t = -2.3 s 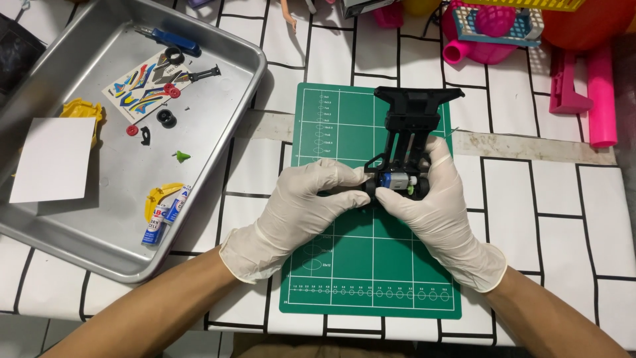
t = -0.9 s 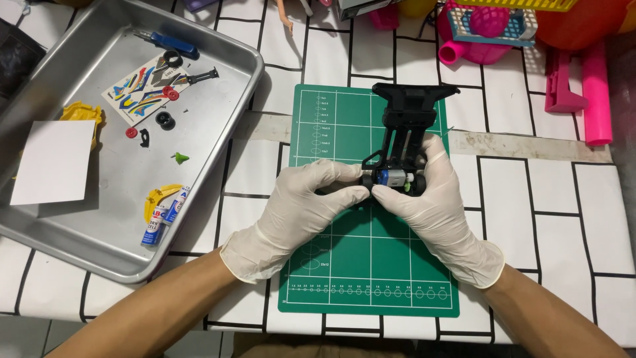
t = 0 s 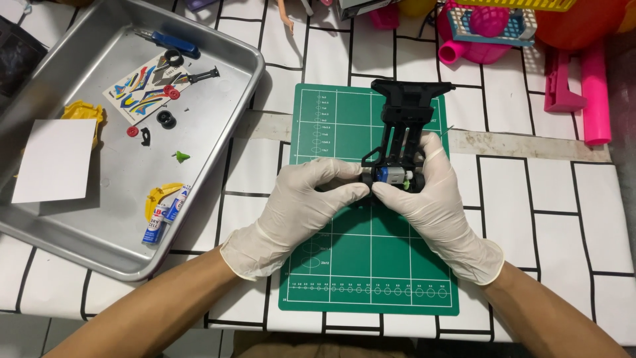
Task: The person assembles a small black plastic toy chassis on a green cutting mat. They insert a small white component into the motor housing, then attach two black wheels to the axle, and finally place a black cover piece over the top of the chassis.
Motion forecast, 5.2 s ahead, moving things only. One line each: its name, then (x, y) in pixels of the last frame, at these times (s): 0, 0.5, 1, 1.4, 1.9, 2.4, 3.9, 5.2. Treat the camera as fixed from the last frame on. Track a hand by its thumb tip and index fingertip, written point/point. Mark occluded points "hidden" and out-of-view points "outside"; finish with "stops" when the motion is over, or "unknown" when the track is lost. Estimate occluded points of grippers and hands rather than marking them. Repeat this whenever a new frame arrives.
black toy car chassis: (401, 138) (394, 135) (390, 134) (392, 135) (393, 134) (392, 135) (382, 145) (370, 158)
left hand: (363, 192)/(361, 172) (363, 186)/(364, 159) (360, 178)/(359, 165) (369, 185)/(363, 159) (370, 179)/(365, 160) (361, 186)/(362, 159) (362, 169)/(364, 146) (343, 171)/(348, 162)
right hand: (373, 185)/(398, 140) (375, 177)/(388, 134) (406, 155)/(395, 125) (407, 152)/(395, 127) (409, 153)/(397, 127) (403, 156)/(395, 126) (396, 161)/(385, 136) (433, 150)/(438, 113)

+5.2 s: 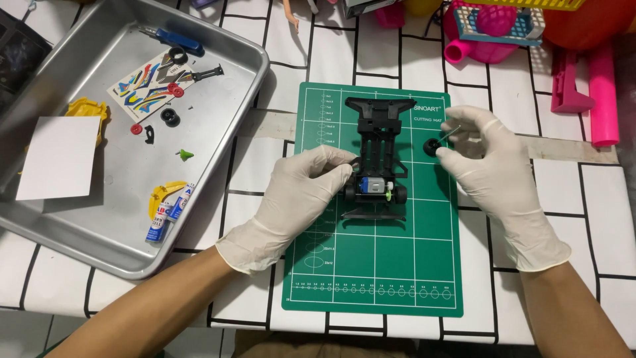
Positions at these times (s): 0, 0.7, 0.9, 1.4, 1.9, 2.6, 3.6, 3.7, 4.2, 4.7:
black toy car chassis: (377, 158) (378, 160) (379, 161) (379, 164) (382, 164) (384, 167) (382, 161) (383, 162) (388, 166) (389, 168)
right hand: (440, 151)/(446, 113) (434, 141)/(429, 135) (442, 140)/(434, 119) (438, 144)/(432, 139) (439, 143)/(434, 139) (432, 151)/(426, 140) (432, 154)/(434, 128) (434, 152)/(433, 129) (426, 158)/(432, 132) (428, 157)/(436, 131)

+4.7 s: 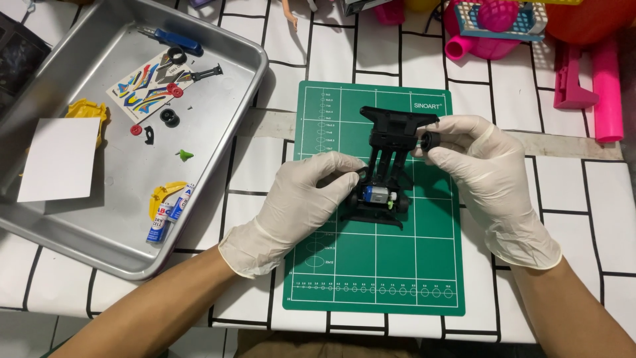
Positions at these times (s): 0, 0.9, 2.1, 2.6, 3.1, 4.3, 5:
black toy car chassis: (387, 166) (382, 173) (395, 184) (406, 193) (405, 199) (410, 188) (406, 193)
black wheel with metal axle: (429, 141) (425, 152) (429, 153) (438, 161) (434, 165) (444, 157) (438, 161)
black wheel hub: (170, 117) (170, 117) (170, 117) (170, 117) (168, 118) (374, 155) (375, 160)
left hand: (356, 178)/(361, 168) (361, 184)/(365, 150) (375, 194)/(382, 157) (352, 173)/(351, 147) (174, 122)/(162, 97) (376, 158)/(383, 137) (378, 170)/(382, 144)
right hand: (426, 155)/(435, 128) (421, 168)/(432, 139) (415, 154)/(405, 131) (398, 163)/(414, 125) (396, 172)/(412, 131) (404, 156)/(423, 129) (398, 161)/(419, 132)

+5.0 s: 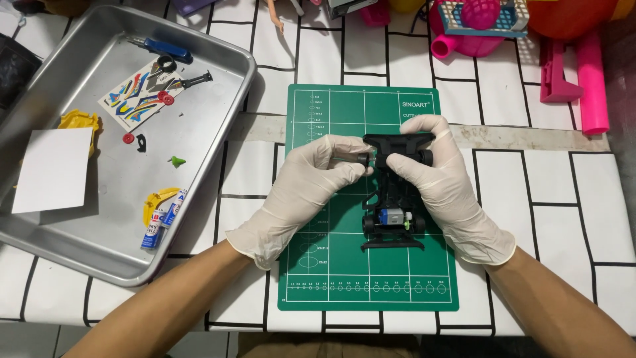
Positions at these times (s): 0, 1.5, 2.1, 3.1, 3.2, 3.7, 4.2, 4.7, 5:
black toy car chassis: (396, 191) (392, 199) (390, 200) stops
black wheel with metal axle: (425, 158) (422, 163) (421, 166) stops
left hand: (366, 169)/(369, 144) (364, 170)/(367, 150) (364, 172)/(362, 150) stops
right hand: (386, 160)/(405, 131) (385, 162)/(404, 137) (392, 161)/(407, 145) (389, 162)/(405, 148) stops

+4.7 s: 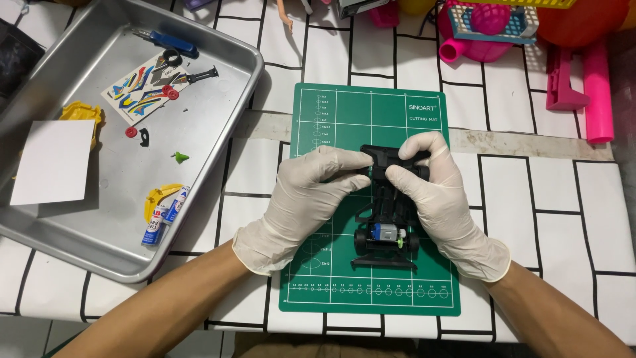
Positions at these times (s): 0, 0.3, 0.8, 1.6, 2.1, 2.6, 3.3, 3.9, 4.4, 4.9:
black toy car chassis: (390, 205) (390, 204) (390, 204) (390, 210) (389, 210) (388, 212) (390, 200) (398, 205) (399, 206) (403, 203)
black wheel with metal axle: (422, 173) (423, 172) (423, 172) (423, 178) (421, 178) (419, 179) (426, 173) (432, 175) (432, 173) (436, 170)
black wheel hub: (365, 171) (365, 170) (365, 169) (364, 176) (365, 177) (364, 178) (370, 164) (377, 168) (375, 170) (380, 166)
black rubber tire: (173, 58) (173, 58) (173, 58) (173, 58) (173, 58) (173, 58) (173, 58) hidden hidden (369, 144)
left hand: (370, 179)/(366, 158) (370, 177)/(368, 156) (370, 178)/(366, 161) (372, 186)/(364, 168) (369, 186)/(362, 172) (370, 184)/(362, 168) (365, 185)/(357, 149) (191, 57)/(168, 39) (167, 61)/(170, 55) (363, 157)/(366, 128)
right hand: (390, 168)/(409, 154) (390, 167)/(409, 153) (392, 168)/(412, 154) (388, 176)/(407, 162) (386, 176)/(405, 163) (386, 176)/(404, 165) (382, 180)/(401, 121) (381, 179)/(401, 127) (382, 179)/(398, 132) (384, 177)/(407, 142)

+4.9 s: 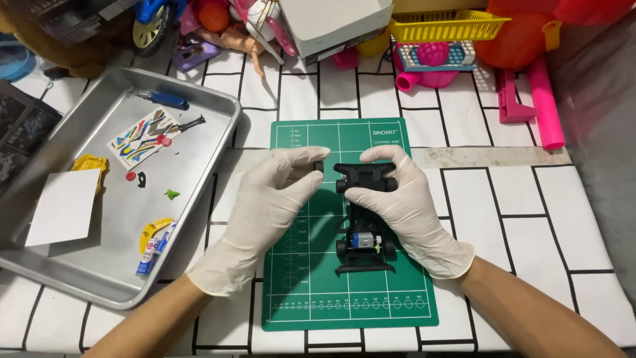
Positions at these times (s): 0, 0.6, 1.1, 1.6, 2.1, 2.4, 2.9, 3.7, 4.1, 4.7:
black rubber tire: (318, 166) (332, 185) (333, 187) (332, 191) (331, 195) (331, 190) (332, 192) stops
left hand: (320, 178)/(321, 153) (336, 194)/(334, 173) (338, 198)/(333, 174) (341, 201)/(334, 178) (342, 207)/(333, 183) (340, 200)/(334, 179) (334, 200)/(331, 178) (341, 204)/(334, 180) stops
right hand: (345, 195)/(363, 163) (341, 195)/(365, 160) (337, 197)/(364, 164) (338, 200)/(363, 167) (335, 204)/(359, 172) (337, 200)/(361, 168) (335, 201)/(360, 167) stops

